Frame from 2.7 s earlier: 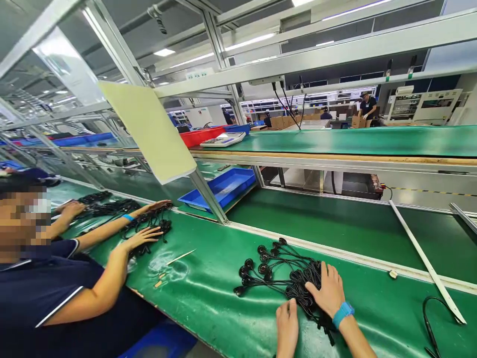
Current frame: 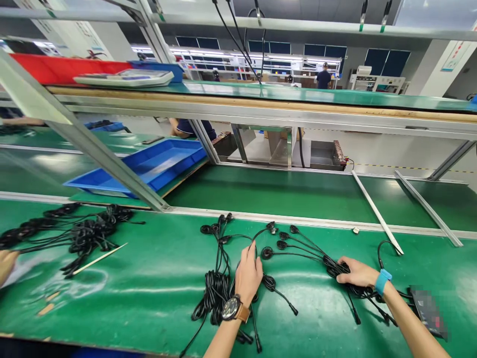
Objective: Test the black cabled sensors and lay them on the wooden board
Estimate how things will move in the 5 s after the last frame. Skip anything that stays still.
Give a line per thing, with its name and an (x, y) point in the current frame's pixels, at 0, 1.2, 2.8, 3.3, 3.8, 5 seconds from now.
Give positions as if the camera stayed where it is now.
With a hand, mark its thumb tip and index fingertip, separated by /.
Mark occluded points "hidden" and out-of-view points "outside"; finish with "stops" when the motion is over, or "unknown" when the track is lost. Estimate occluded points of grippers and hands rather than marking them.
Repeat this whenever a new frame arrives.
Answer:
black cabled sensor: hidden hidden (318, 285) (314, 284) (327, 277) (327, 247)
left hand: (256, 257)/(254, 241) (299, 237)/(297, 229) (280, 236)/(279, 229) (272, 273)/(277, 262) (284, 247)/(285, 241) (286, 242)/(284, 229)
right hand: (341, 280)/(339, 269) (350, 268)/(348, 266) (362, 229)/(360, 228) unknown

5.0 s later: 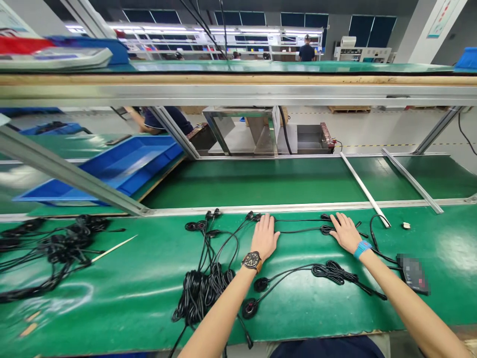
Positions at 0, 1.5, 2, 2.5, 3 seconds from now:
black cabled sensor: (309, 266) (321, 233) (318, 229) stops
black cabled sensor: (322, 272) (322, 272) (316, 270) (323, 249) (321, 238)
left hand: (276, 230)/(273, 218) (268, 242)/(263, 239) (265, 277)/(263, 264) (263, 259)/(263, 258) (271, 250)/(266, 247)
right hand: (331, 230)/(331, 216) (339, 234)/(336, 226) (329, 258)/(327, 248) (339, 250)/(336, 247) (335, 242)/(328, 233)

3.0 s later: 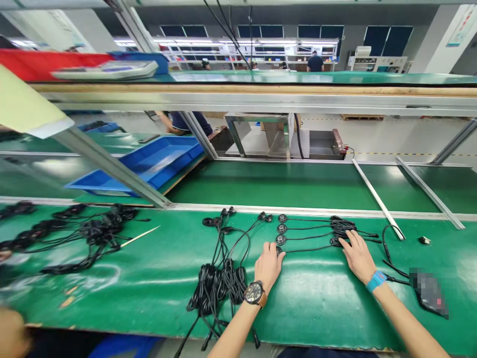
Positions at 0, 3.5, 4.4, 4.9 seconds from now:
black cabled sensor: (332, 244) (326, 254) stops
black cabled sensor: hidden hidden (220, 278) (243, 285)
left hand: (282, 251)/(277, 248) (260, 270)/(261, 257) (234, 255)/(228, 259) (243, 256)/(240, 270)

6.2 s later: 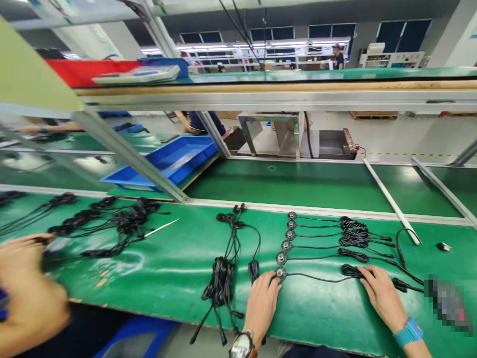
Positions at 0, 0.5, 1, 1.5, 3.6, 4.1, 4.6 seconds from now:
black cabled sensor: (253, 271) (257, 279) (289, 315) (347, 303) (338, 283) stops
black cabled sensor: hidden hidden hidden hidden (257, 310) (284, 312) (355, 300)
left hand: (278, 286)/(282, 282) (261, 280)/(254, 273) (244, 281)/(242, 266) (270, 290)/(269, 283) unknown
right hand: (363, 279)/(358, 268) (300, 301)/(296, 292) (294, 342)/(290, 323) (366, 319)/(362, 312) (258, 333)/(256, 294) (277, 330)/(272, 316) (369, 311)/(362, 299)

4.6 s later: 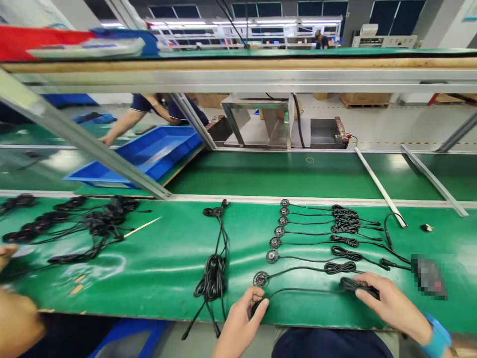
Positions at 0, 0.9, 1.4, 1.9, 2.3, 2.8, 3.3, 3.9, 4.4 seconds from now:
black cabled sensor: (330, 267) (335, 269) (339, 263) stops
black cabled sensor: (347, 285) (345, 283) (347, 283) (346, 277) (343, 278) (352, 281) (355, 283) (347, 282) (363, 277)
black tester lead with connector: (392, 265) (392, 265) (392, 265) (390, 264) (385, 262) (402, 278) (404, 281) (400, 279) (405, 286)
left hand: (266, 300)/(264, 300) (267, 273)/(264, 265) (278, 291)/(268, 285) (294, 284)/(290, 273) (394, 322)/(398, 322) (403, 278)/(405, 282) (404, 279)/(406, 284) (395, 275)/(400, 283) (363, 274)/(364, 264)
right hand: (359, 294)/(353, 283) (356, 273)/(348, 268) (368, 290)/(365, 282) (395, 273)/(387, 261) (395, 249)/(389, 248) (419, 275)/(412, 273) (418, 283)/(411, 281) (409, 281)/(400, 281) (429, 218)/(432, 221)

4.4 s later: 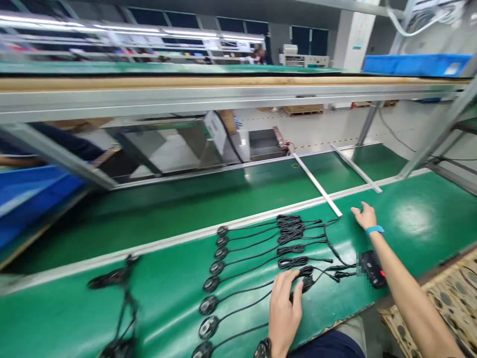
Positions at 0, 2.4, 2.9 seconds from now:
black cabled sensor: (302, 285) (296, 296) (289, 303)
left hand: (299, 284)/(300, 272) outside/(197, 355) outside
right hand: (353, 204)/(357, 205) (372, 296)/(378, 282) unknown

